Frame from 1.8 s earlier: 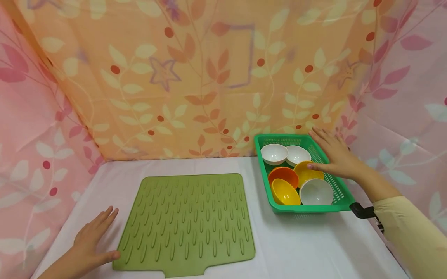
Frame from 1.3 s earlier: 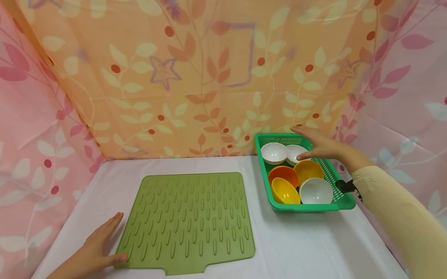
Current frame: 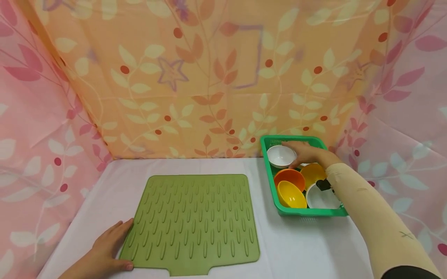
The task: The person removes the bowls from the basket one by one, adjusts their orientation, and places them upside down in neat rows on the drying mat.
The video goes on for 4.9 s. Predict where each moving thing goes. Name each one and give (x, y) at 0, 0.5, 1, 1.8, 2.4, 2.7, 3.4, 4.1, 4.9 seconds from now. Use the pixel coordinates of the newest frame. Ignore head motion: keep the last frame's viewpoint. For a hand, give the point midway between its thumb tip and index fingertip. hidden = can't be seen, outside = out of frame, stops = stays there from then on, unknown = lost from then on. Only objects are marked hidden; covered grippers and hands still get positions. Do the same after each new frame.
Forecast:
small white bowl: (281, 157) (283, 152) (290, 143) (283, 158) (249, 198) (236, 211) (231, 216) (225, 222) (223, 223)
left hand: (131, 244) (131, 245) (131, 245) (131, 246) (131, 245) (132, 244) (194, 225) (209, 226) (209, 232)
right hand: (285, 156) (286, 152) (295, 143) (288, 159) (254, 200) (241, 212) (235, 218) (232, 225) (233, 217)

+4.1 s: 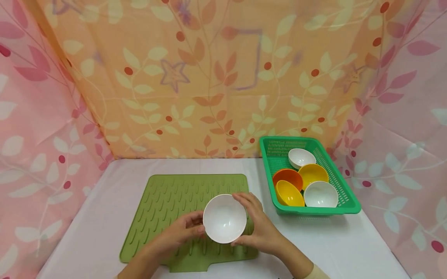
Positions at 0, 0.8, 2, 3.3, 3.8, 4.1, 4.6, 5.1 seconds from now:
small white bowl: (225, 219) (222, 219) (210, 219) (164, 187) stops
left hand: (209, 223) (210, 228) (199, 219) (155, 187) (158, 182) stops
right hand: (231, 222) (232, 214) (216, 221) (166, 188) (166, 189) (166, 189) (182, 174) (258, 171)

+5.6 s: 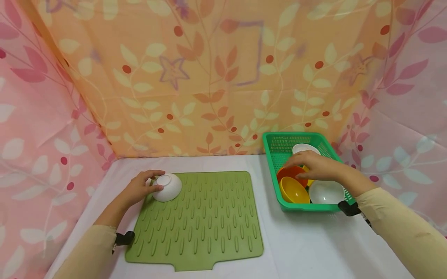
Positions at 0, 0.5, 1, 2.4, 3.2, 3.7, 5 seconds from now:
small orange bowl: (290, 173) (290, 172) (290, 169) (287, 162) (280, 158) (260, 184) (230, 225)
left hand: (162, 181) (161, 181) (162, 181) (162, 181) (162, 182) (161, 182) (194, 201)
right hand: (291, 174) (294, 173) (292, 172) (287, 163) (279, 158) (258, 181) (231, 221)

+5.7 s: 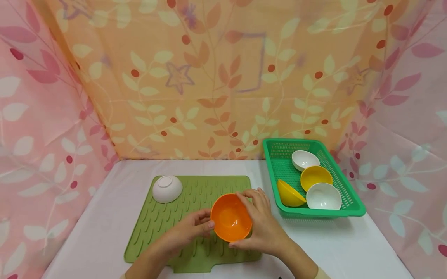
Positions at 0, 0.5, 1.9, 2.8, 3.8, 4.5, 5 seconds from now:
small orange bowl: (231, 218) (225, 214) (226, 212) (219, 208) (201, 185) (200, 188) (201, 190)
left hand: (217, 220) (213, 216) (214, 216) (209, 212) (191, 188) (192, 191) (196, 182)
right hand: (231, 221) (231, 215) (232, 213) (225, 211) (206, 187) (205, 189) (204, 190)

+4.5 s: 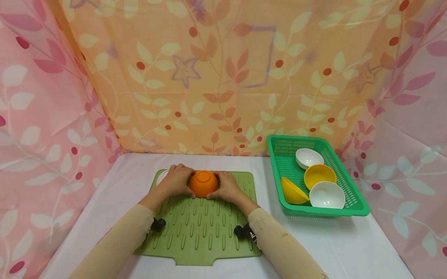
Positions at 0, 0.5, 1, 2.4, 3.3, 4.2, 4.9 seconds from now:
small yellow bowl: (293, 192) (293, 192) (293, 192) (294, 191) (293, 177) (248, 199) (235, 217)
left hand: (195, 186) (199, 177) (203, 178) stops
right hand: (208, 185) (208, 186) (208, 185) (296, 188) (292, 179) (244, 201) (233, 220)

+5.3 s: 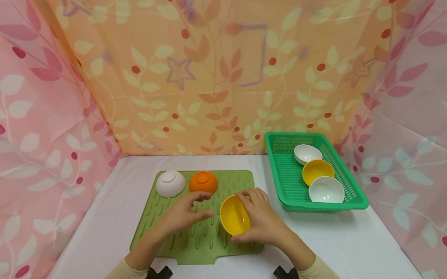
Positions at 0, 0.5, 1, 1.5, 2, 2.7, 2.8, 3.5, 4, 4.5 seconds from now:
small yellow bowl: (235, 215) (236, 211) (227, 201) (230, 208) (229, 204) (227, 206) (226, 206) (229, 184) (232, 182) (235, 186)
left hand: (211, 206) (223, 213) (219, 210) (220, 217) (216, 207) (217, 211) (217, 212) (221, 186) (225, 185) (226, 190)
right hand: (233, 217) (233, 213) (238, 201) (234, 207) (235, 205) (232, 208) (233, 209) (233, 186) (235, 184) (239, 187)

